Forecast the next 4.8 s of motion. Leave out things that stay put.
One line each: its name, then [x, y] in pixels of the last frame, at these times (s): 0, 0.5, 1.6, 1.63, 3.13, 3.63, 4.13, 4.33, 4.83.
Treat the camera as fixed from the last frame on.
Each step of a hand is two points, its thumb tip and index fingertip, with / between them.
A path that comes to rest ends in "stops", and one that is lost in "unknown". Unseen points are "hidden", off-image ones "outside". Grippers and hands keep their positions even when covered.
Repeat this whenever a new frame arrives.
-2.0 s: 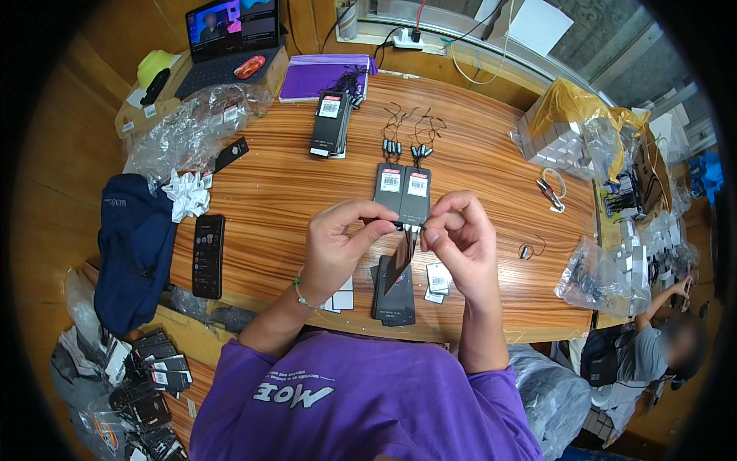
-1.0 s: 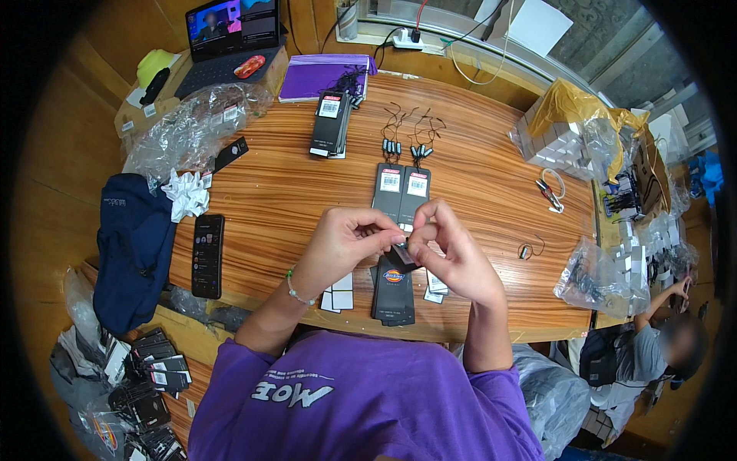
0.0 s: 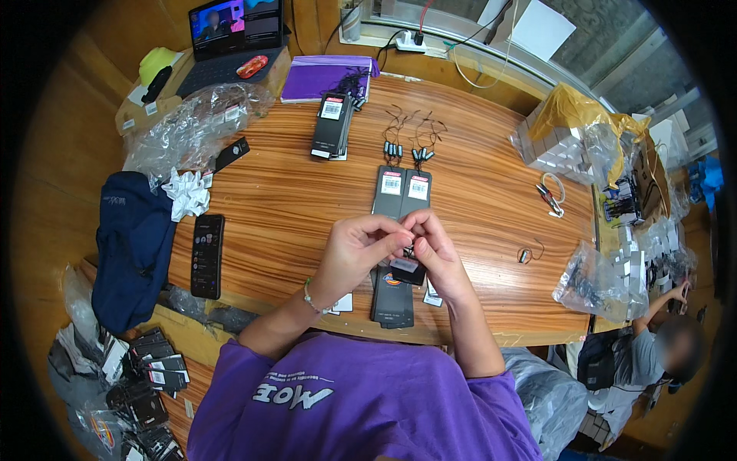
black hang tag set with cord: [407, 264] [407, 243] [386, 200] [389, 203] [387, 194] stops
black hang tag with logo and barcode: [394, 296] [394, 296] [394, 296] [394, 296] [405, 282] stops
left hand: [402, 237]/[405, 232] [408, 244]/[409, 212] [385, 200]/[380, 164] [385, 206]/[381, 170] [389, 271]/[389, 247] stops
right hand: [415, 239]/[407, 231] [440, 207]/[425, 218] [401, 91]/[398, 101] [404, 91]/[402, 100] [522, 246]/[517, 246] [541, 255]/[540, 256] [540, 246]/[541, 245] [534, 258]/[534, 256] [542, 255]/[545, 256]

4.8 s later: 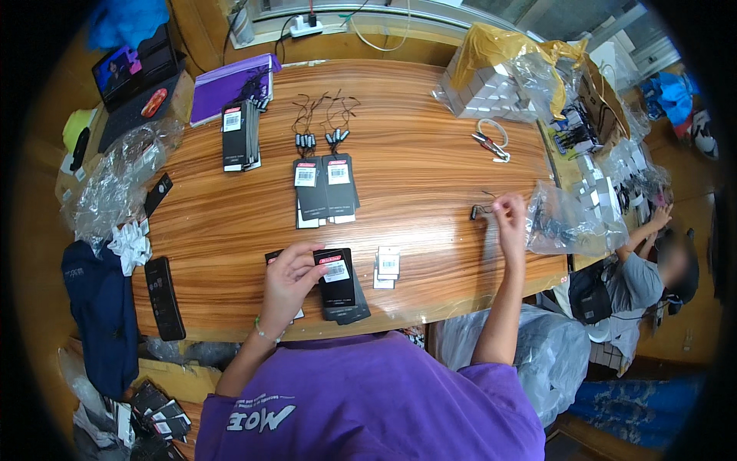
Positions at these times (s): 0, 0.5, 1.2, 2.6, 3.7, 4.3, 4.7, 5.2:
black hang tag with logo and barcode: [335, 278] [338, 255] [337, 247] [337, 242] [333, 244] [342, 240] [352, 246] [337, 240]
black cord with plastic seal: [476, 212] [365, 239] [345, 247] [336, 252] [334, 255] [339, 250] [342, 259] hidden
left hand: [325, 268]/[321, 244] [336, 250]/[326, 232] [339, 253]/[333, 238] [334, 257]/[326, 248] [327, 252]/[322, 242] [336, 261]/[330, 251] [338, 266]/[332, 253] [341, 275]/[342, 262]
right hand: [494, 205]/[497, 206] [371, 242]/[372, 235] [352, 242]/[355, 239] [347, 249]/[351, 245] [347, 248]/[355, 243] [351, 250]/[358, 246] [351, 256]/[360, 252] [357, 259]/[371, 252]

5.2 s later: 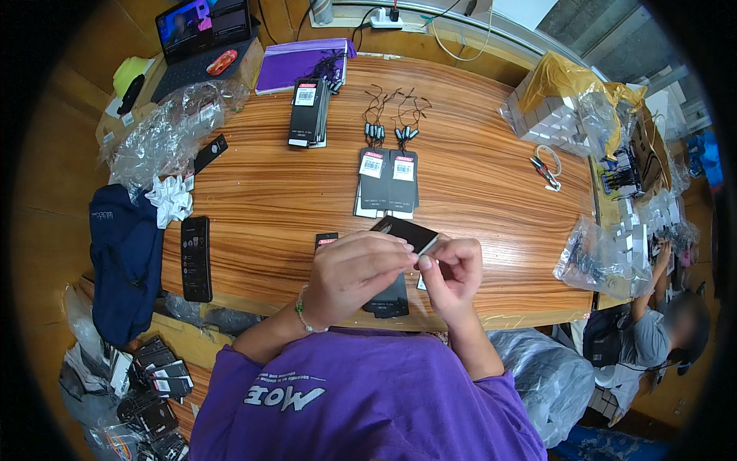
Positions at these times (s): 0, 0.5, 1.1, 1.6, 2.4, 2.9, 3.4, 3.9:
black hang tag with logo and barcode: [407, 234] [407, 243] [374, 203] [374, 233] [402, 241] [386, 243] stops
black cord with plastic seal: hidden hidden [412, 249] [402, 249] [507, 174] [397, 260] [402, 255] [400, 220]
narrow tag with white labels: [326, 243] [326, 243] hidden hidden [325, 277] [373, 229] [389, 230] [353, 196]
left hand: [403, 269]/[410, 256] [404, 283]/[413, 275] [387, 257]/[401, 252] [388, 249]/[394, 234] [331, 258]/[331, 234] [375, 224]/[373, 211] [384, 236]/[387, 222] [381, 238]/[391, 228]
right hand: [420, 256]/[437, 252] [423, 268]/[441, 269] [414, 245]/[408, 228] [509, 202]/[499, 197] [473, 219]/[486, 189] [401, 231]/[409, 209] [406, 230]/[418, 214] [407, 223]/[402, 208]

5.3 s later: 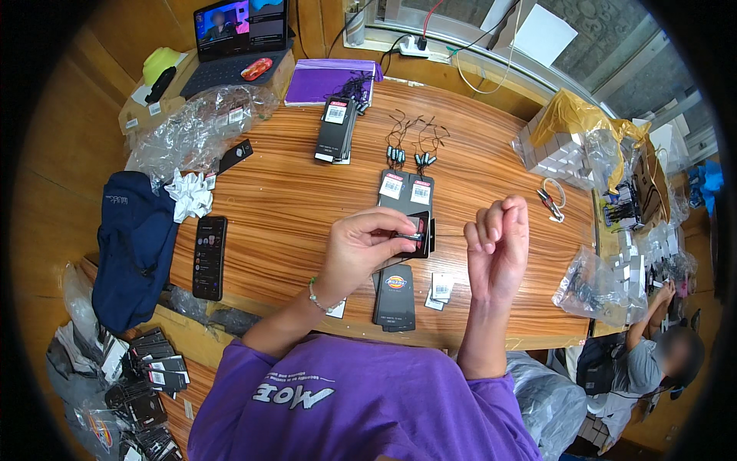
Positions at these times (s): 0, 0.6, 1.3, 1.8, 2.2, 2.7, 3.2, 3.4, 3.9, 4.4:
black hang tag with logo and barcode: [417, 235] [395, 256] [406, 271] [409, 255] [413, 251] [413, 239] [412, 254] [413, 247] [419, 199] [424, 198]
black cord with plastic seal: [433, 234] [410, 243] [416, 249] [414, 248] [416, 248] [414, 238] [440, 205] [449, 196] [443, 146] [430, 161]
narrow tag with white labels: [411, 234] [398, 251] [408, 268] hidden hidden hidden hidden [401, 278] [408, 230] [415, 232]
left hand: [409, 246]/[413, 230] [397, 236]/[396, 223] [404, 247]/[405, 236] [404, 251]/[405, 238] [408, 249]/[406, 241] [404, 241]/[401, 231] [403, 249]/[404, 221] [405, 230]/[409, 211] [416, 184]/[421, 173] [412, 190]/[414, 167]
right hand: [515, 210]/[509, 204] [420, 248]/[427, 231] [422, 252]/[426, 234] [422, 250]/[426, 235] [422, 248]/[424, 232] [414, 240]/[406, 227] [441, 213]/[426, 219] [463, 188]/[448, 188] [482, 84]/[475, 83] [442, 93]/[438, 93]

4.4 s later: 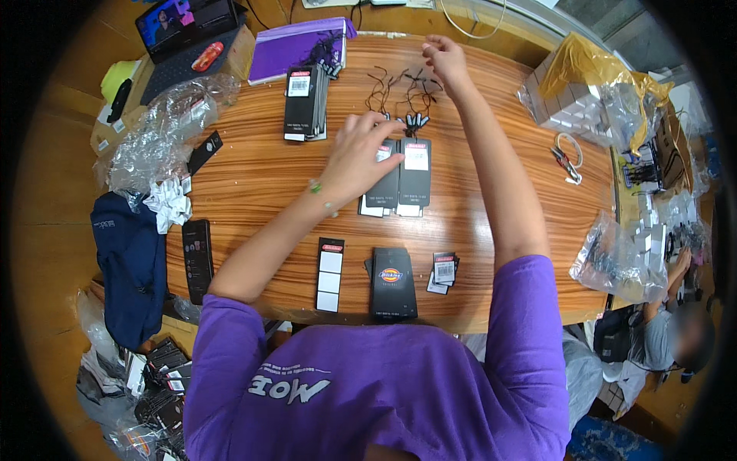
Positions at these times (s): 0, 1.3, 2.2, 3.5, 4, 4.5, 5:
clear plastic bag: [615, 260] [586, 245] [558, 211] [559, 209] [489, 252] [93, 395] outside
bunch of black cords with seals: [605, 264] [577, 244] [540, 210] [571, 243] stops
left hand: [400, 161]/[400, 133] [273, 291]/[296, 196] [538, 181]/[527, 173] [637, 243]/[643, 223] [462, 332]/[525, 238] [100, 380]/[84, 375] outside
right hand: [426, 42]/[422, 43] [617, 277]/[614, 270] [599, 258]/[599, 235] [543, 272]/[596, 221] [478, 289]/[476, 269] [486, 254]/[477, 222] [478, 229]/[469, 221]

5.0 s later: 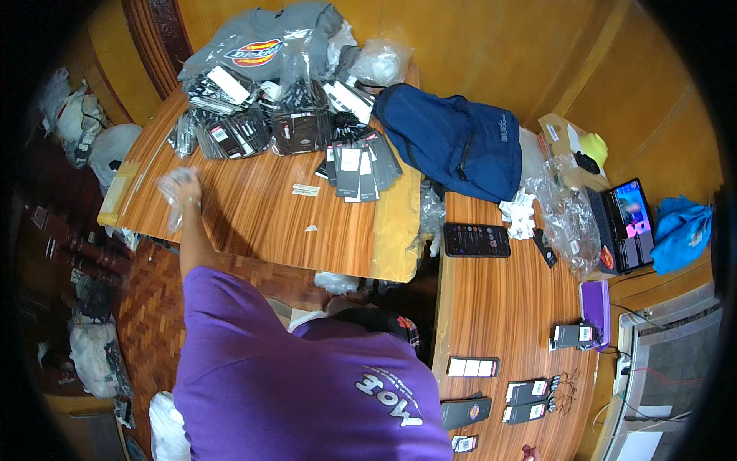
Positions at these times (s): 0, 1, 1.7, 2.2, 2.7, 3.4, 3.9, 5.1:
clear plastic bag: [176, 194] [172, 183] [178, 184] [173, 177] [171, 175] [179, 175] [179, 175] hidden
left hand: [193, 172]/[177, 171] [196, 187]/[173, 181] [196, 191]/[183, 190] [203, 188]/[179, 182] [201, 186]/[178, 175] [289, 123]/[263, 104] [544, 248]/[562, 246] [509, 308]/[507, 347]
right hand: [536, 457]/[532, 452] [523, 446]/[523, 440] [518, 440]/[518, 434] [515, 440]/[517, 433] [513, 437]/[515, 430] [511, 442]/[514, 434] outside outside

